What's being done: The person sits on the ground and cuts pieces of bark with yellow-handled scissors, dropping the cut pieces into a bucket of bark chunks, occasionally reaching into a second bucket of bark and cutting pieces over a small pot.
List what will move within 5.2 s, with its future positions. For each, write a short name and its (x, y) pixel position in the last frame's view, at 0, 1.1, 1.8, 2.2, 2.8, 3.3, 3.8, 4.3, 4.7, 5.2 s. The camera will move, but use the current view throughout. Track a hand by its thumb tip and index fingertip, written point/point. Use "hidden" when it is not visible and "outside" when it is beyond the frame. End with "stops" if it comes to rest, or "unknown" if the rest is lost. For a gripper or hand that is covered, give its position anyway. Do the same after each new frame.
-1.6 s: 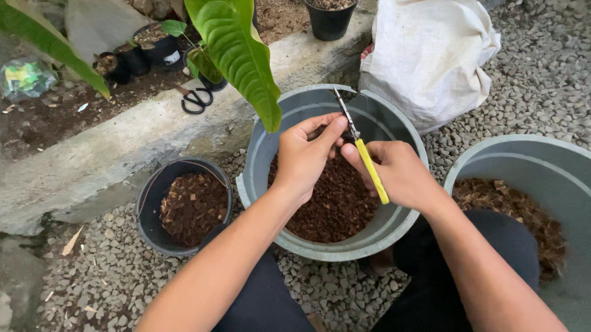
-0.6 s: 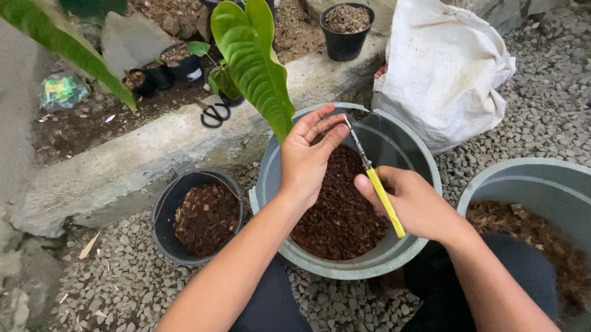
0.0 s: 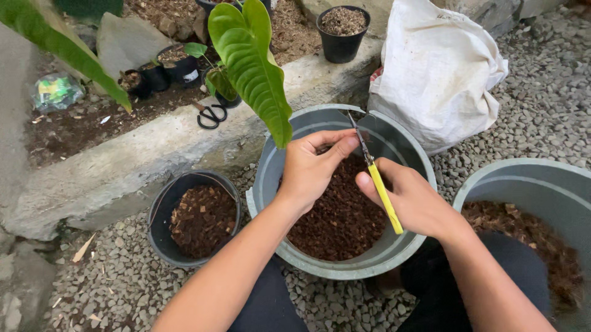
yellow-handled scissors: (372, 169) (370, 162) (374, 179) (383, 176) (376, 169) (372, 170) (388, 163) (373, 169) (375, 166) (381, 155)
small dark brown bark piece: (356, 137) (331, 136) (333, 135) (341, 133) (356, 133) (352, 129) (339, 124) (359, 133) (362, 137) (336, 142)
left hand: (352, 139)/(355, 131) (329, 139)/(330, 127) (339, 153)/(329, 99) (347, 151)/(331, 102) (350, 140)/(350, 127) (345, 135)/(356, 116) (332, 127)/(339, 119) (351, 137)/(353, 138) (355, 142)/(356, 142) (337, 143)/(338, 130)
right hand: (357, 178)/(376, 190) (356, 169)/(379, 196) (360, 190)/(380, 211) (367, 190)/(394, 207) (361, 184)/(379, 189) (360, 183)/(382, 204) (373, 173)/(389, 198) (359, 178)/(373, 192) (361, 174)/(377, 193) (366, 163)/(385, 190)

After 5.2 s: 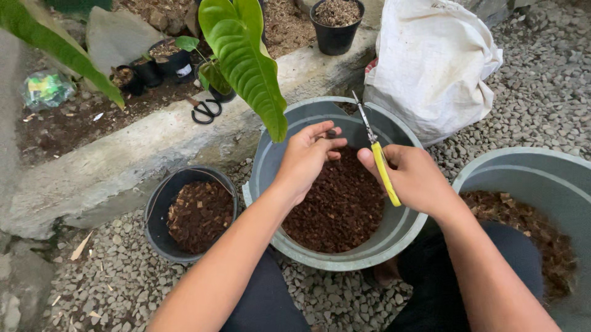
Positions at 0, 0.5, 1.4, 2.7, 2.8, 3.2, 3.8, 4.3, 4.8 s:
yellow-handled scissors: (376, 147) (366, 161) (365, 160) (361, 157) (361, 157) (379, 158) (373, 166) (368, 163) (379, 153)
small dark brown bark piece: (331, 135) (331, 122) (350, 123) (345, 120) (343, 122) (334, 123) (350, 141) (344, 136) (322, 140)
left hand: (332, 135)/(333, 122) (331, 128)/(334, 116) (342, 131)/(348, 125) (333, 126)/(347, 110) (331, 127)/(346, 112) (331, 127)/(335, 114) (345, 140)/(348, 140) (343, 133)/(343, 136) (326, 134)/(330, 129)
right hand: (361, 155)/(381, 181) (351, 173)/(371, 180) (350, 172)/(368, 177) (349, 167)/(372, 194) (349, 168)/(371, 194) (366, 167)/(383, 191) (359, 181)/(385, 192) (354, 172)/(384, 198) (363, 167)/(387, 185)

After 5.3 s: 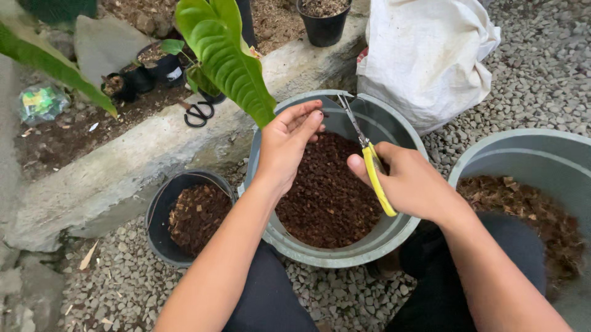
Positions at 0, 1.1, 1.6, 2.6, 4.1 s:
yellow-handled scissors: (368, 150) (473, 161) (492, 267) (483, 264) (525, 256)
left hand: (318, 115)/(319, 105) (262, 202)/(261, 175) (244, 191)/(240, 185) (261, 201)/(263, 178) (272, 203)/(273, 176)
right hand: (350, 161)/(372, 167) (459, 178)/(473, 176) (473, 266)/(489, 285) (465, 259)/(485, 274) (494, 257)/(508, 269)

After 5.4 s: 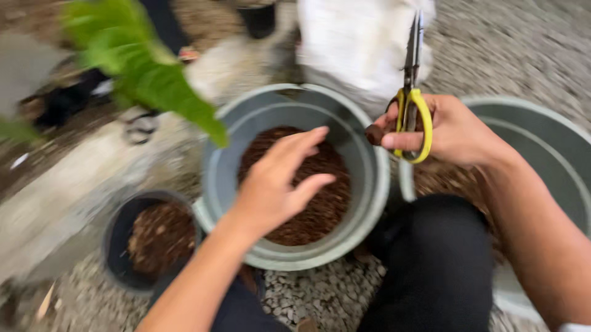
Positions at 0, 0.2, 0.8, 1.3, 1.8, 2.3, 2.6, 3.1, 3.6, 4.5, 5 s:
yellow-handled scissors: (409, 95) (303, 91) (300, 136) (302, 151) (310, 156) (339, 133) (301, 146) (103, 189) (278, 159) (321, 133) (275, 174)
dark brown bark chunk: (374, 135) (287, 134) (229, 130) (233, 136) (234, 142) (225, 147) (223, 152) (215, 153) (205, 154) (215, 156) (217, 162)
left hand: (328, 181)/(319, 133) (289, 151)/(274, 120) (231, 146)/(224, 120) (237, 155)/(225, 128) (237, 161)/(225, 133) (223, 158)/(220, 132) (227, 165)/(221, 142) (248, 168)/(246, 162) (212, 175)/(200, 145) (215, 172)/(212, 145) (222, 184)/(213, 154)
right hand: (389, 143)/(390, 123) (298, 142)/(295, 125) (305, 161)/(309, 126) (303, 176)/(311, 143) (312, 174)/(317, 150) (328, 159)/(334, 158) (291, 165)/(304, 155) (115, 210)/(143, 176) (281, 184)/(289, 152) (309, 155)/(322, 158) (271, 198)/(285, 167)

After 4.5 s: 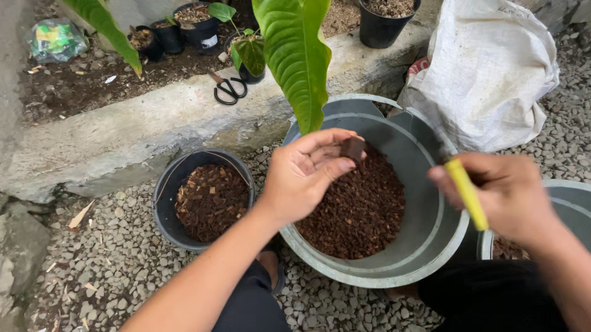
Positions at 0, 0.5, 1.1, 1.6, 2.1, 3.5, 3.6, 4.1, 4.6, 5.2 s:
yellow-handled scissors: (452, 164) (397, 187) (402, 197) (455, 161) (292, 142) (396, 162) (329, 168) (247, 120) (426, 162) (431, 177)
dark brown bark chunk: (353, 148) (353, 156) (353, 168) (316, 150) hidden (331, 148) (334, 146) (353, 139) (376, 130) (385, 142)
left hand: (348, 164)/(352, 137) (351, 178)/(349, 146) (354, 185)/(354, 153) (317, 162)/(325, 137) (310, 158)/(312, 138) (327, 162)/(330, 134) (327, 170)/(334, 147) (322, 144)/(319, 121) (369, 147)/(372, 117) (383, 160)/(383, 131)
right hand: (431, 180)/(439, 188) (385, 209)/(410, 184) (391, 214)/(406, 203) (424, 185)/(422, 191) (287, 172)/(318, 151) (381, 183)/(393, 183) (326, 195)/(345, 188) (244, 154)/(284, 133) (408, 189)/(442, 165) (420, 195)/(444, 181)

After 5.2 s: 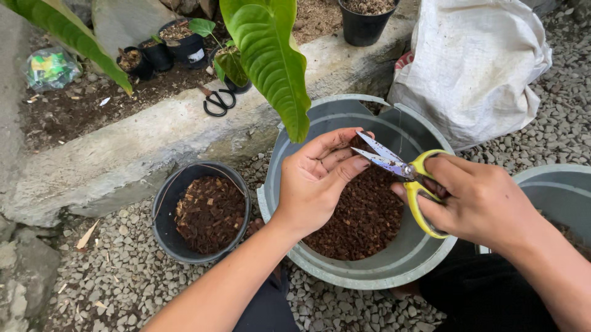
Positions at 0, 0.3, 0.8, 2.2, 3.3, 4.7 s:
yellow-handled scissors: (412, 175) (402, 181) (430, 162) (419, 180) (413, 198) (442, 174)
dark brown bark chunk: (361, 145) (354, 150) (325, 153) (402, 126) (393, 141) (378, 121)
left hand: (360, 163)/(359, 133) (351, 162)/(352, 135) (321, 162)/(329, 136) (400, 145)/(397, 120) (392, 151)/(410, 141) (371, 125)/(374, 115)
right hand: (402, 194)/(425, 178) (392, 203)/(406, 183) (416, 176)/(420, 194) (403, 201)/(402, 187) (402, 210)/(395, 222) (422, 182)/(435, 204)

